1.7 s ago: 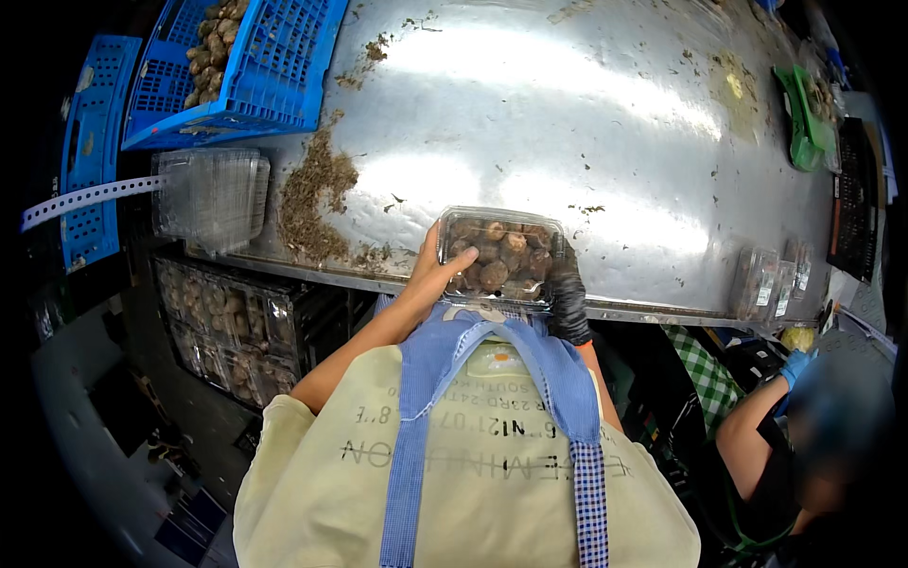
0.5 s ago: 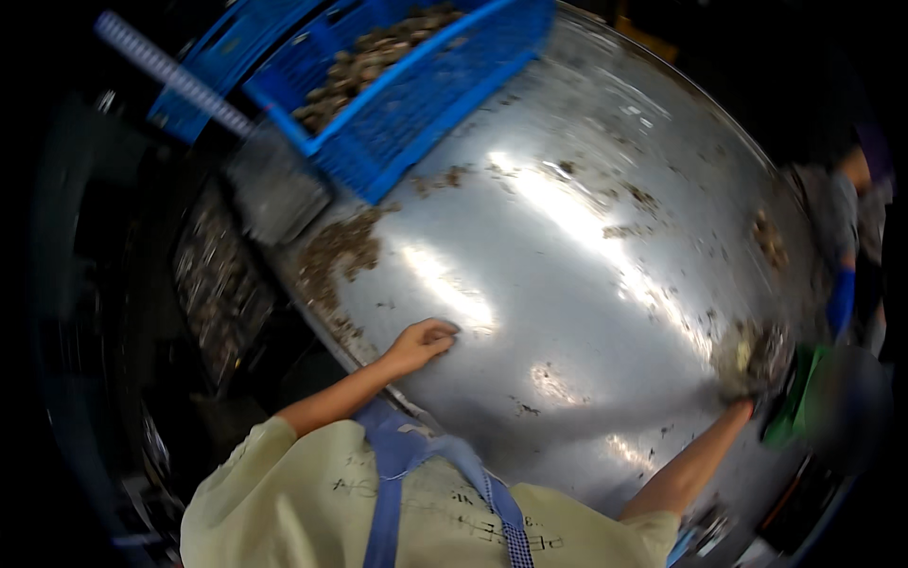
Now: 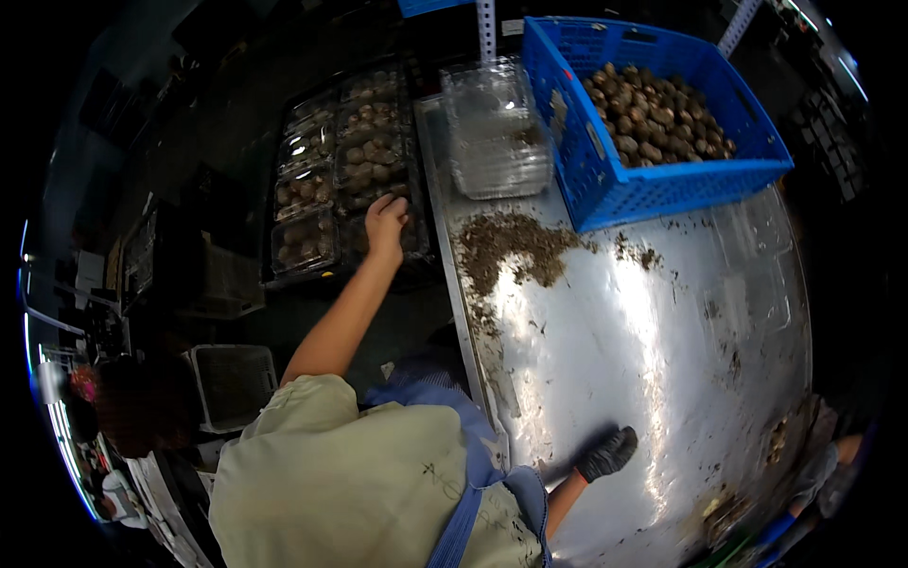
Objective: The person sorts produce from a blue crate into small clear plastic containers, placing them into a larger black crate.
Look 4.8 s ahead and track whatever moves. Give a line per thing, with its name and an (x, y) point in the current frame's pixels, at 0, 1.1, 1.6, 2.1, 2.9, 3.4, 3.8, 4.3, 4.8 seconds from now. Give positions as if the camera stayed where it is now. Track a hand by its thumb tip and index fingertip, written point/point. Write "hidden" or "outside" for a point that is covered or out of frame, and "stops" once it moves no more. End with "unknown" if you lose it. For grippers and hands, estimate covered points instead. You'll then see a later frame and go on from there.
clear plastic clamshell of taro: (372, 231) (380, 164) (534, 396) (515, 408) (570, 387) (507, 381) (509, 381) (501, 384) (503, 390)
left hand: (401, 202)/(394, 195) (345, 174)/(350, 161) (561, 393)/(570, 386) (549, 405)/(563, 395) (570, 336)/(571, 323) (568, 347)/(556, 374) (571, 359)/(546, 382) (566, 366)/(554, 385) (577, 367)/(556, 393)
right hand: (623, 436)/(630, 431) (619, 415)/(622, 412) (606, 385)/(613, 378) (556, 408)/(561, 413) (596, 400)/(610, 403) (532, 393)/(550, 394) (526, 392)/(541, 403) (533, 393)/(542, 401) (528, 405)/(541, 404)

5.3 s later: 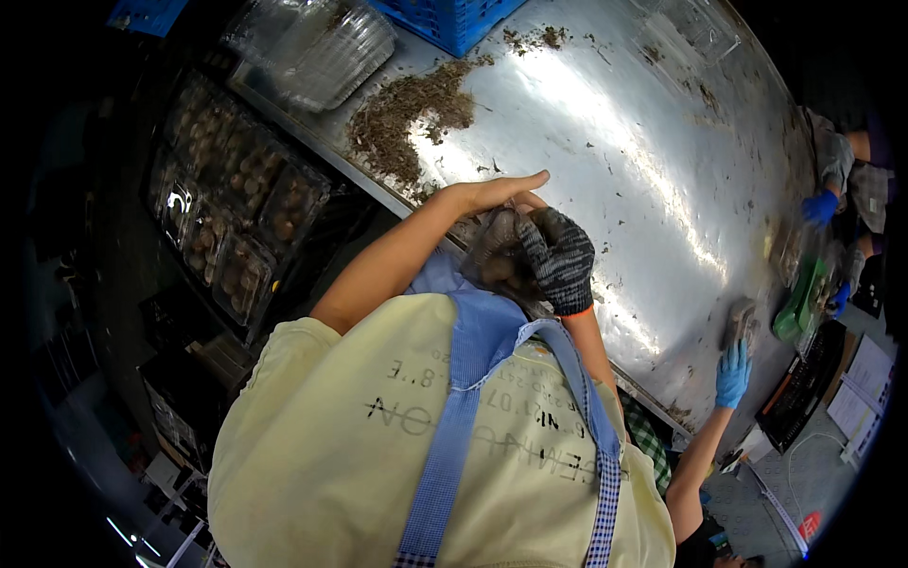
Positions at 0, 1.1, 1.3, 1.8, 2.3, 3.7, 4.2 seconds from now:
clear plastic clamshell of taro: (504, 253) (553, 213) (559, 216) (573, 214) stops
small dark taro: hidden hidden hidden (566, 215) (611, 267) (627, 231) (623, 214)
left hand: (544, 177)/(545, 210) (515, 257)/(514, 240) (507, 263)/(495, 258) (543, 224)/(574, 193) (576, 271)/(599, 251) (605, 205)/(601, 217) (609, 205)/(609, 198)
right hand: (526, 230)/(528, 224) (581, 218)/(587, 190) (578, 207)/(581, 176) (558, 220)/(569, 194) (606, 269)/(598, 253) (634, 230)/(624, 216) (604, 225)/(609, 213)

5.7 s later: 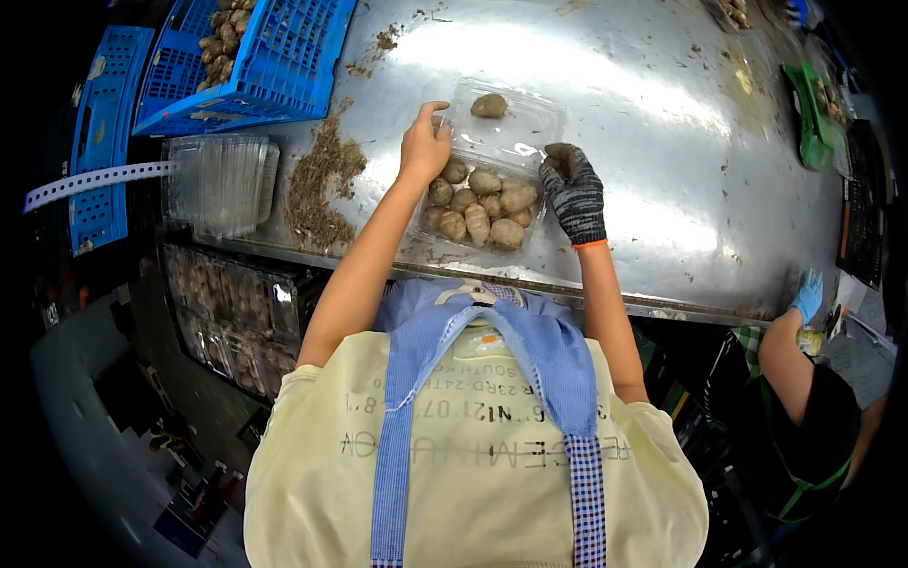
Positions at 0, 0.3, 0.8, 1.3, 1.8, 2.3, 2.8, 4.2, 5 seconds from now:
tapered brown taro: (519, 197) (519, 197) (519, 162) (506, 143) (501, 95) stops
pale oblong taro: (477, 223) (477, 223) (477, 223) (459, 210) (442, 197) (496, 206) (488, 208) (462, 132) (473, 106)
brown taro with pale tip: (451, 224) (451, 224) (452, 220) (453, 216) (454, 212) (452, 235) (462, 238) hidden (452, 122)
left hand: (445, 128)/(445, 112) (426, 157)/(420, 140) (482, 245)/(488, 208) (482, 241)/(489, 204) (460, 192)/(467, 180) (469, 197)/(488, 206) (472, 191)/(500, 200) (476, 147)/(455, 123) (460, 154)/(456, 119)
right hand: (544, 163)/(545, 151) (529, 204)/(518, 175) (520, 182)/(527, 160) (511, 154)/(518, 139) (517, 241)/(521, 203) (504, 225)/(511, 187) (493, 231)/(503, 182) (552, 189)/(543, 202) (543, 202)/(535, 199)

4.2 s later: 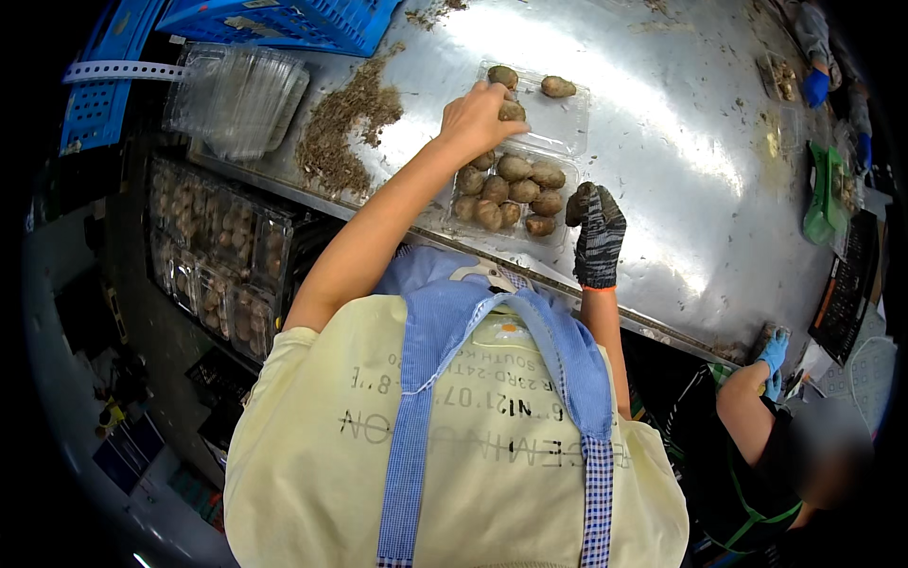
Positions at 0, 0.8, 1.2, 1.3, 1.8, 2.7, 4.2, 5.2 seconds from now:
pale oblong taro: (511, 111) (535, 89) stops
round brown taro: (488, 214) (488, 214) (491, 211) (505, 206) (547, 228) (515, 130) (505, 116) (505, 116)
pointed brown taro: (514, 168) (514, 168) (514, 168) (514, 168) (514, 168) (514, 168) (513, 163) (545, 215)
left hand: (521, 129)/(503, 100) (508, 131)/(515, 96) (487, 216)/(500, 194) (497, 208)/(505, 187) (542, 214)/(548, 232) (519, 145)/(513, 124) (505, 164)/(505, 149) (544, 231)/(551, 196)
right hand: (589, 191)/(575, 201) (572, 201)/(563, 196) (575, 201)/(565, 196) (576, 200)/(566, 194) (567, 206)/(562, 195) (605, 204)/(587, 215) (639, 209)/(634, 235) (635, 199)/(621, 225)

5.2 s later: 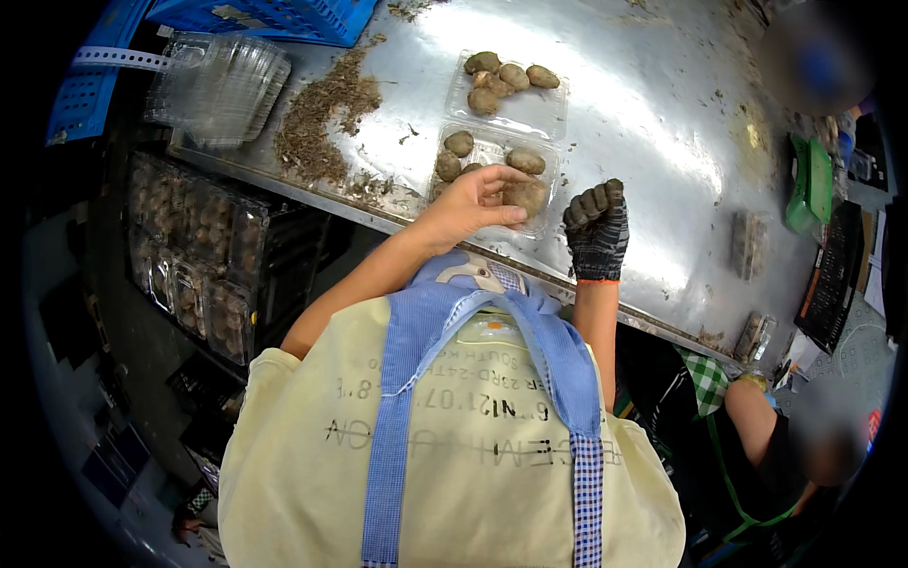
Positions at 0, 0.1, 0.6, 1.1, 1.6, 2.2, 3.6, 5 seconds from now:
pointed brown taro: (525, 197) (529, 197) (542, 198) (529, 195) (529, 190) (518, 117) (547, 96) (547, 96)
brown taro with cut end: (458, 143) (458, 143) (458, 143) (458, 143) (458, 143) hidden (524, 173) (544, 194)
left hand: (524, 214)/(530, 180) (528, 219)/(536, 181) (535, 222)/(547, 179) (529, 213)/(538, 176) (523, 205)/(542, 171) (518, 133)/(522, 100) (501, 161)/(525, 158) (526, 172)/(548, 202)
right hand: (616, 183)/(602, 209) (598, 184)/(576, 205) (583, 196)/(564, 200) (578, 203)/(567, 207) (571, 204)/(558, 207) (586, 203)/(573, 213) (574, 198)/(562, 203) (571, 199)/(551, 192)

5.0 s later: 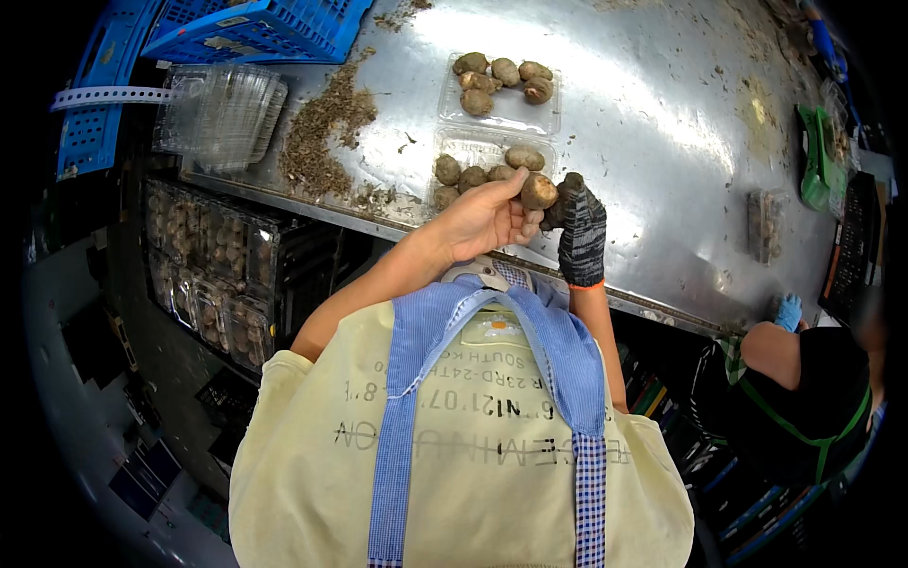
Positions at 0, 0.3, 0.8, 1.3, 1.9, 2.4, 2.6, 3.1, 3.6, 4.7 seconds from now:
brown taro with cut end: (538, 190) (547, 198) (536, 199) (514, 111) (512, 98) stops
plump brown taro: (483, 204) (483, 204) (483, 204) (483, 204) (525, 173) (573, 190) (571, 193) (571, 201) (520, 136) (503, 109)
oval brown taro: (524, 156) (524, 156) (524, 156) (524, 156) (524, 156) (524, 156) (524, 156) (524, 156) hidden (560, 193)
left hand: (520, 169)/(545, 198) (547, 209)/(553, 176) (535, 223)/(544, 182) (514, 131)/(515, 101) (529, 194)/(526, 160) (560, 178)/(579, 179) (557, 177)/(573, 192) (562, 195)/(576, 189) (523, 156)/(519, 121) (557, 211)/(557, 183)
right hand: (572, 192)/(552, 187) (588, 185)/(568, 184) (559, 195)/(555, 189) (607, 192)/(588, 207) (575, 191)/(566, 201) (623, 193)/(604, 192) (605, 199)/(590, 196) (603, 191)/(584, 199) (611, 189)/(590, 216) (571, 200)/(572, 188)

